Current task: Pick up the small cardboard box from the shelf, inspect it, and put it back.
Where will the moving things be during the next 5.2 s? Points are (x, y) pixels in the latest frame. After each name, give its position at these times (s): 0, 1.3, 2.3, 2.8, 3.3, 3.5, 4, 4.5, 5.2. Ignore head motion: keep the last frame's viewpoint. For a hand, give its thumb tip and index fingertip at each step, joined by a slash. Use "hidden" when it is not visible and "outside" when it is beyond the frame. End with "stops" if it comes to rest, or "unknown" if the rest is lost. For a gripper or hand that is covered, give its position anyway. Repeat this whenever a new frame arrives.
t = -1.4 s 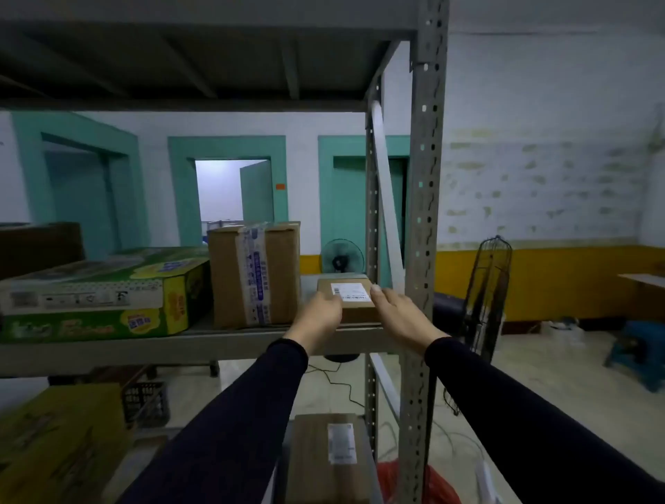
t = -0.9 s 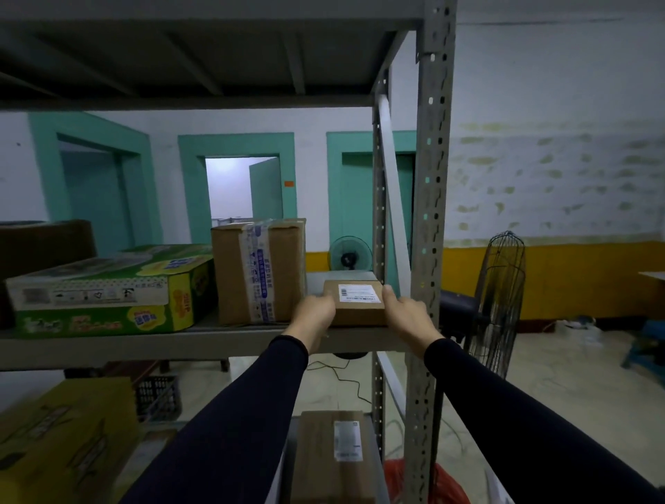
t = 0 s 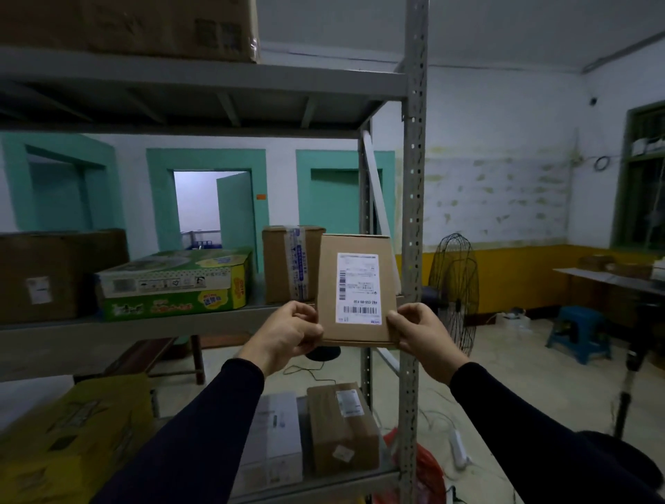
small flat cardboard box with white label: (357, 289) (371, 326) (356, 339) (371, 328) (361, 326) (357, 340) (366, 347) (360, 343) (320, 338)
left hand: (321, 333)/(318, 317) (335, 322)/(341, 320) (319, 304)/(328, 326) (326, 310)/(328, 313) (318, 317)/(322, 327) (327, 312)/(309, 309) (352, 310)/(350, 307) (341, 315)/(339, 316) (314, 353)/(321, 360)
right hand: (387, 312)/(392, 314) (409, 305)/(397, 314) (384, 325)/(378, 323) (393, 310)/(386, 320) (388, 319)/(378, 328) (385, 328)/(376, 332) (360, 327)/(348, 350) (374, 331)/(372, 327) (352, 306)/(355, 296)

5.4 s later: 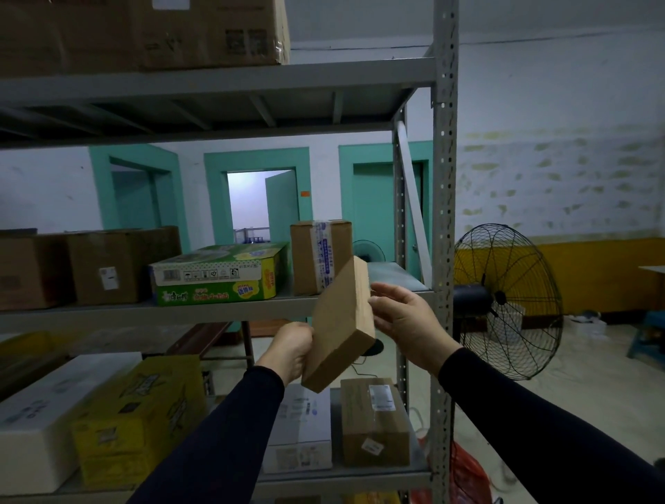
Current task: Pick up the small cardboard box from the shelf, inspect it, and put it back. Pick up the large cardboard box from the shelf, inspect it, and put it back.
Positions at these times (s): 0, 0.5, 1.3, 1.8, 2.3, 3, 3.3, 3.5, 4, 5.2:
small flat cardboard box with white label: (341, 325) (369, 287) (394, 283) (384, 274) (385, 272) (390, 276) stops
large cardboard box with blue-printed tape: (320, 255) (320, 255) (320, 255) (320, 255) (320, 255) (320, 255) (320, 254) (318, 250) (335, 275) (248, 425)
left hand: (313, 329)/(321, 333) (323, 282)/(342, 292) (370, 284)/(373, 284) (374, 286)/(377, 276) (369, 276)/(371, 268) (282, 232)/(295, 241) (286, 235)/(308, 242) (285, 232)/(306, 237) (281, 236)/(317, 248) (192, 365)/(229, 375)
right hand: (370, 298)/(368, 288) (417, 292)/(402, 271) (422, 275)/(417, 275) (404, 273)/(402, 284) (399, 264)/(402, 263) (356, 230)/(348, 241) (350, 237)/(330, 243) (349, 232)/(331, 239) (377, 238)/(347, 251) (328, 365)/(310, 374)

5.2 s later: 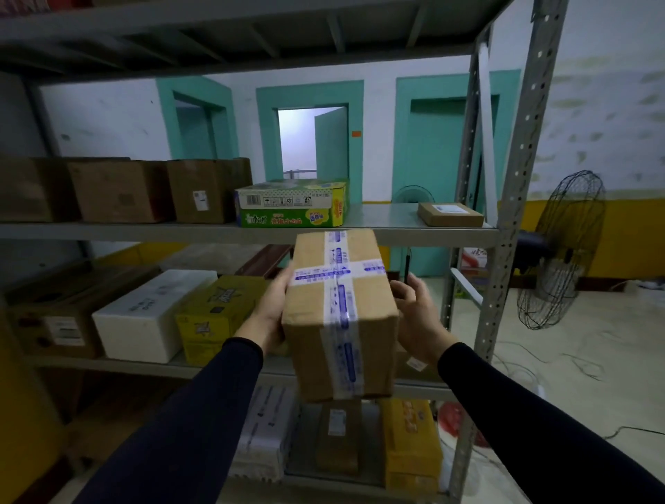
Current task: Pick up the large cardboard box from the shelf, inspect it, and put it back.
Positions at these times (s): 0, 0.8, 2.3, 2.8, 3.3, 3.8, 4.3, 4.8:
large cardboard box with blue-printed tape: (340, 312) (337, 290) (343, 285) (334, 284) (341, 272) (347, 265) (332, 281) (340, 263)
left hand: (294, 264)/(321, 276) (280, 250)/(318, 267) (317, 306)/(309, 280) (293, 277)/(302, 281) (291, 267)/(305, 278) (282, 269)/(295, 277) (299, 270)/(308, 282) (291, 262)/(302, 281)
right hand: (402, 277)/(384, 285) (386, 292)/(376, 280) (374, 312)/(366, 285) (378, 285)/(387, 277) (378, 278)/(375, 270) (389, 272)/(381, 270) (365, 253)/(356, 264) (394, 264)/(379, 269)

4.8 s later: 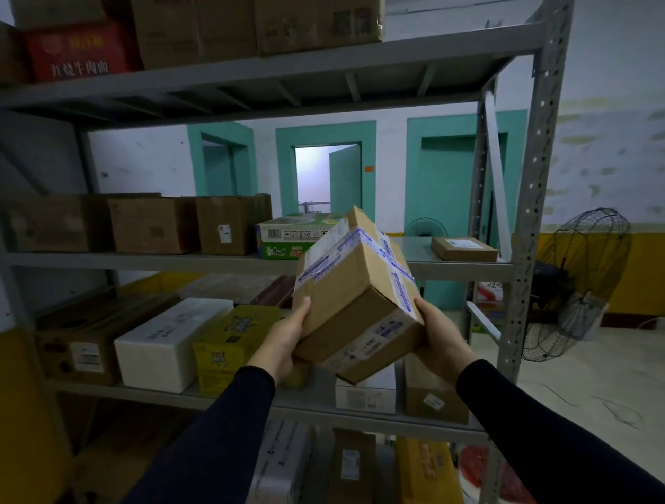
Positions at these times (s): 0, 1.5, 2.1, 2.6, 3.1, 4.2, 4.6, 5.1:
large cardboard box with blue-printed tape: (359, 296) (389, 291) (405, 281) (403, 298) (407, 309) (424, 236) (411, 218) (404, 228)
left hand: (312, 295)/(321, 313) (345, 272)/(348, 281) (345, 283)/(343, 286) (360, 264)/(381, 280) (364, 271)/(388, 285) (391, 211)/(413, 221) (379, 185)/(402, 194) (377, 192)/(395, 201)
right hand: (410, 298)/(396, 302) (437, 276)/(422, 274) (457, 272)/(439, 283) (437, 274)/(431, 279) (441, 290)/(433, 300) (460, 214)/(443, 221) (446, 191)/(423, 197) (434, 198)/(414, 209)

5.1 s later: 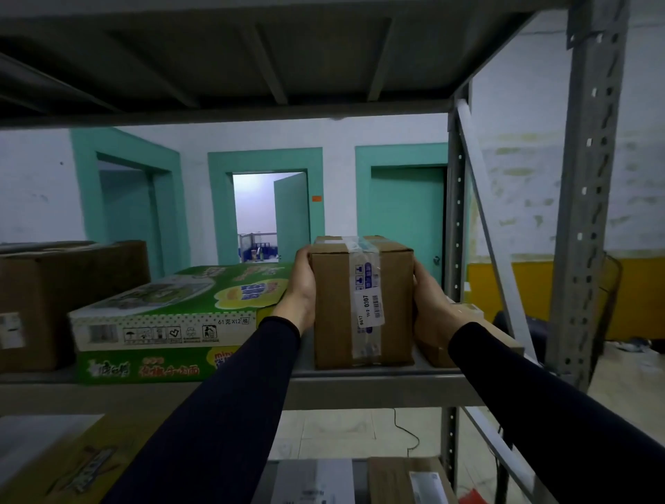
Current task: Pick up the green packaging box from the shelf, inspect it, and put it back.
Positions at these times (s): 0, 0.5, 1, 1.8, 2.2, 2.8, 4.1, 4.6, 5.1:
green and white noodle box: (182, 324) (182, 324) (182, 324) (177, 322) (172, 321) (11, 319) hidden hidden hidden
left hand: (311, 245)/(344, 261) (295, 220)/(303, 234) (160, 227)/(171, 235) (102, 299)/(124, 311) (98, 298)/(121, 307) outside unknown
right hand: (410, 254)/(376, 271) (429, 228)/(422, 230) (246, 234)/(249, 237) (256, 300)/(269, 308) (258, 298)/(261, 304) (177, 290)/(229, 284) unknown

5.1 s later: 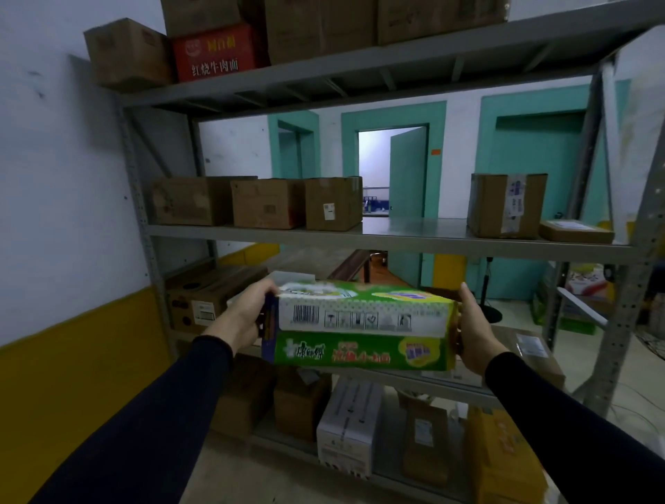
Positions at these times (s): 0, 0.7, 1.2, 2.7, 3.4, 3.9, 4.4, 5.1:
green and white noodle box: (362, 325) (356, 277) (361, 294) (356, 320) (376, 319) (339, 321) (348, 272) (356, 283)
left hand: (280, 293)/(282, 300) (275, 282)/(289, 289) (269, 259)/(287, 271) (270, 276)/(289, 292) (264, 254)/(295, 271) (255, 291)/(273, 305) (267, 318)/(278, 277) (277, 296)/(273, 278)
right hand: (459, 287)/(431, 305) (438, 302)/(436, 287) (461, 269)/(442, 279) (447, 278)/(420, 300) (478, 286)/(443, 304) (447, 277)/(421, 304) (429, 308)/(429, 286) (442, 277)/(426, 293)

